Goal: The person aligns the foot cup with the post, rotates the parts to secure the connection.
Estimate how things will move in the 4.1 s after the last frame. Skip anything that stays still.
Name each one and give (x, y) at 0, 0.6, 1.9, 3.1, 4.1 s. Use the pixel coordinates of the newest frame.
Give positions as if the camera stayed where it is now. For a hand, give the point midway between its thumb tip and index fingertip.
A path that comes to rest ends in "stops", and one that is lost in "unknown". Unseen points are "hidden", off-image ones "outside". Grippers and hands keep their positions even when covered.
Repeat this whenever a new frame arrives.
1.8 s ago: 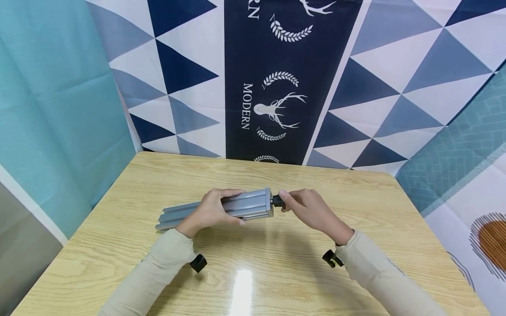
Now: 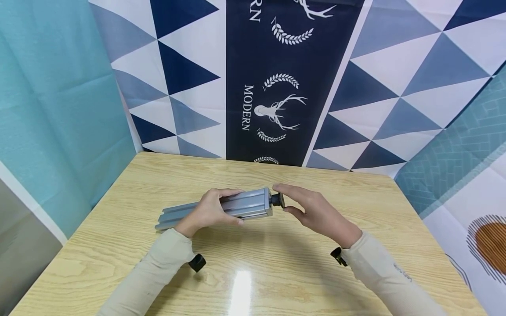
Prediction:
grey aluminium profile post: (217, 209) (217, 210) (217, 209) (217, 208) (244, 212)
black foot cup with threaded bolt: (277, 200) (277, 201) (276, 199) (276, 198) (298, 209)
left hand: (253, 207) (254, 209) (254, 208) (254, 206) (226, 214)
right hand: (288, 200) (288, 202) (285, 198) (284, 197) (305, 208)

